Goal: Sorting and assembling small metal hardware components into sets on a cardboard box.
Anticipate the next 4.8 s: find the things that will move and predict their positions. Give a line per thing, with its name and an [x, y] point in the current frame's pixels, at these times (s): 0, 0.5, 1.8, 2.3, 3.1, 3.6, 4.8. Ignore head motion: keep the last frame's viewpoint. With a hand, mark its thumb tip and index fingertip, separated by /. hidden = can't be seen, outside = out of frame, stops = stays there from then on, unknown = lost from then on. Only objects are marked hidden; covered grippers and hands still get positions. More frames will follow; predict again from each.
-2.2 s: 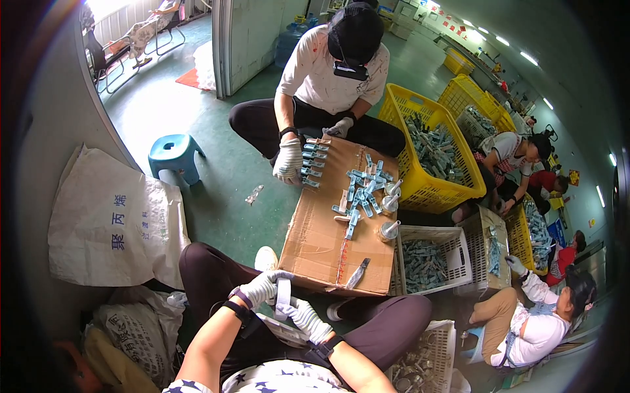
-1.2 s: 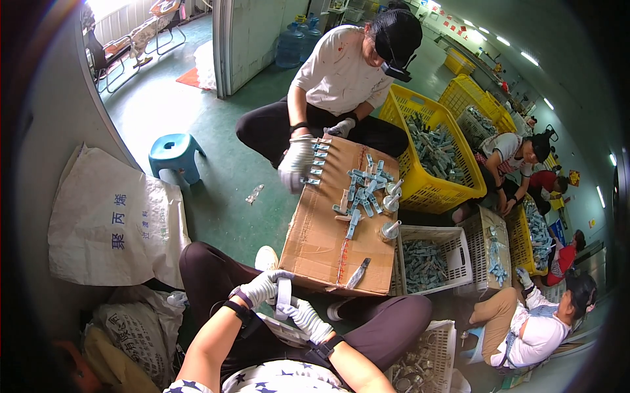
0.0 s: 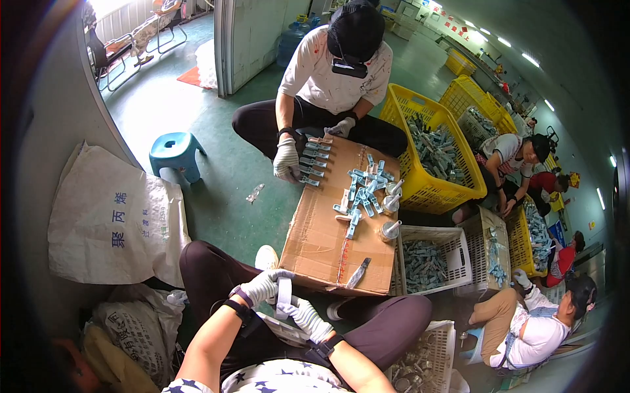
roll of clear tape: [283, 297] [284, 296] [274, 292] [270, 289] [276, 291] [277, 292] [283, 298]
left hand: [290, 284]/[292, 280] [290, 284]/[292, 280] [276, 286]/[282, 276] [271, 268]/[275, 270] [283, 277]/[287, 271] [285, 274]/[286, 270] [288, 293]/[293, 280]

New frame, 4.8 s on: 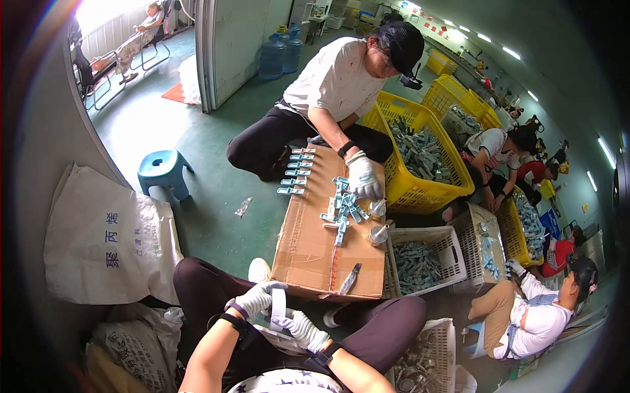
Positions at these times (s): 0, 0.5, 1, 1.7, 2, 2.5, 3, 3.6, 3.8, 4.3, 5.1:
small clear nozzle bottle: [378, 234] [378, 234] [378, 234] [378, 234] [375, 229] [388, 191] [371, 174] stops
right hand: [275, 319]/[267, 314] [273, 319]/[269, 314] [273, 318]/[268, 314] [369, 256]/[375, 258] [364, 237]/[379, 230] [381, 202]/[395, 196] [365, 189]/[380, 185] [369, 250]/[374, 244] [364, 257]/[370, 248] stops

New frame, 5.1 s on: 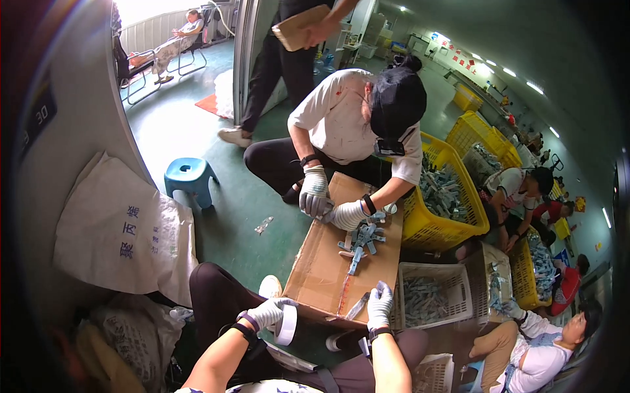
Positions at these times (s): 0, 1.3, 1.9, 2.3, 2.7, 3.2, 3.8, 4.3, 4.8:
silver utility knife: [357, 306] [357, 306] [357, 306] [359, 305] [362, 299] [362, 301] [364, 301] [344, 299] [290, 304]
right hand: [374, 291]/[380, 283] [374, 290]/[379, 283] [371, 295]/[383, 288] [355, 303]/[374, 294] [354, 307]/[369, 296] [360, 308]/[370, 298] [363, 306]/[369, 298] [345, 303]/[346, 299] [304, 309]/[302, 301]

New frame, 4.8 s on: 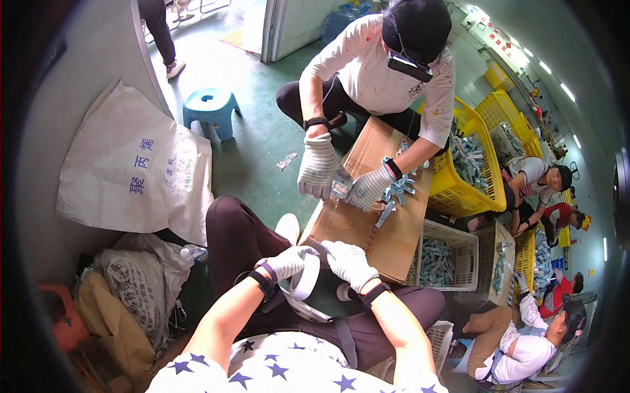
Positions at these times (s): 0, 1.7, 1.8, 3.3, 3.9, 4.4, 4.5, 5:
roll of clear tape: [305, 276] [330, 250] [332, 249] [337, 263] [340, 260] [355, 247] [346, 242] [310, 280]
silver utility knife: [317, 246] [388, 240] stops
left hand: [309, 270]/[318, 258] [328, 240]/[333, 219] [330, 238]/[336, 217] [383, 146]/[374, 129] [375, 148]/[357, 124] [365, 140]/[357, 131] [308, 92]/[314, 98] [317, 202]/[302, 199]
right hand: [329, 252]/[326, 244] [347, 249]/[327, 242] [351, 249]/[328, 241] [323, 283]/[323, 259] [329, 283]/[326, 255] [338, 268]/[340, 240] [339, 265]/[328, 238] [301, 291]/[294, 277]

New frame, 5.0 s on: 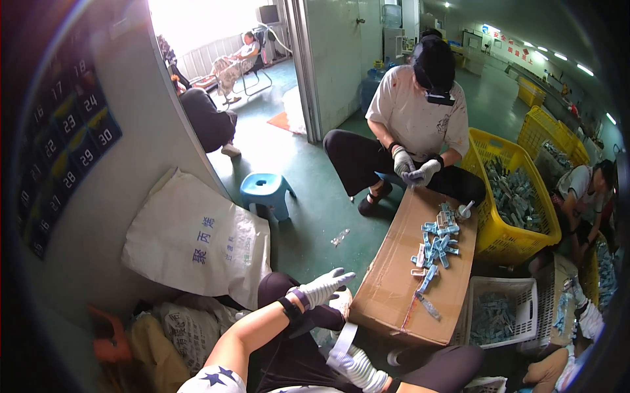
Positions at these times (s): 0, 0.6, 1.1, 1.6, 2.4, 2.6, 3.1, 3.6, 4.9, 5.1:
roll of clear tape: [344, 345] [342, 335] [343, 329] stops
left hand: [352, 275]/[344, 273] [345, 303]/[346, 293] [347, 303]/[347, 291] [345, 307]/[346, 299] stops
right hand: [332, 353]/[329, 342] [340, 330]/[333, 330] [346, 320]/[336, 321] [348, 322]/[338, 323] [342, 326]/[332, 327] [343, 325]/[333, 326] [339, 328]/[332, 326] [341, 327]/[333, 325] stops

